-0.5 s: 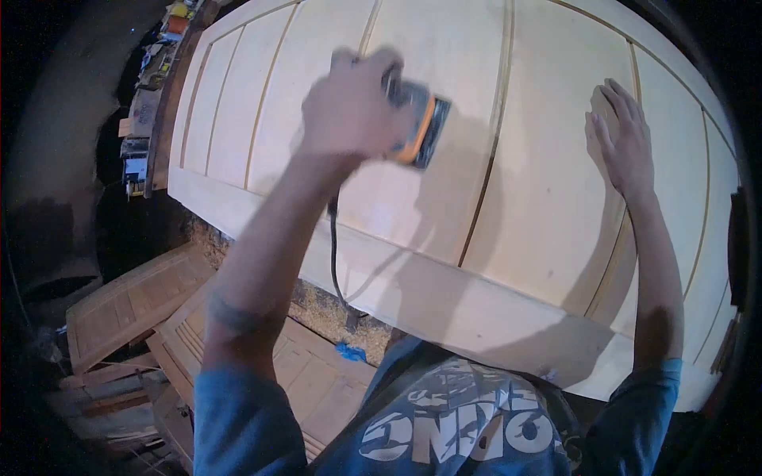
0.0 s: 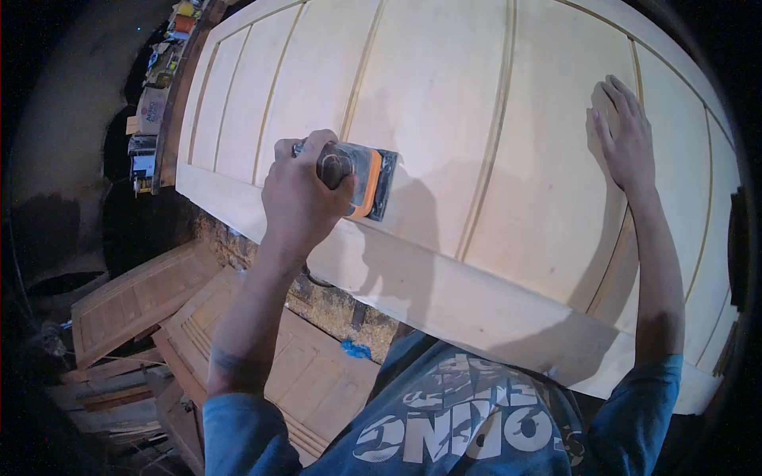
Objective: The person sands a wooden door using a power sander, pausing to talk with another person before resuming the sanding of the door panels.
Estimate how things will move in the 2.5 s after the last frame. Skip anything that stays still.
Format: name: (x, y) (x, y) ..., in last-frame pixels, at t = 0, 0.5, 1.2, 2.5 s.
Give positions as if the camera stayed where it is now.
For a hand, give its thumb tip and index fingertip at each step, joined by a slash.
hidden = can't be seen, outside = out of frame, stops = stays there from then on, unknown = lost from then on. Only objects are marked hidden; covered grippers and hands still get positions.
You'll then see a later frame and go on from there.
orange and gray power sander: (355, 180) (377, 194) (367, 184) (356, 165)
left hand: (352, 181)/(335, 141) (368, 190)/(355, 150) (359, 190)/(346, 147) (348, 171)/(335, 128)

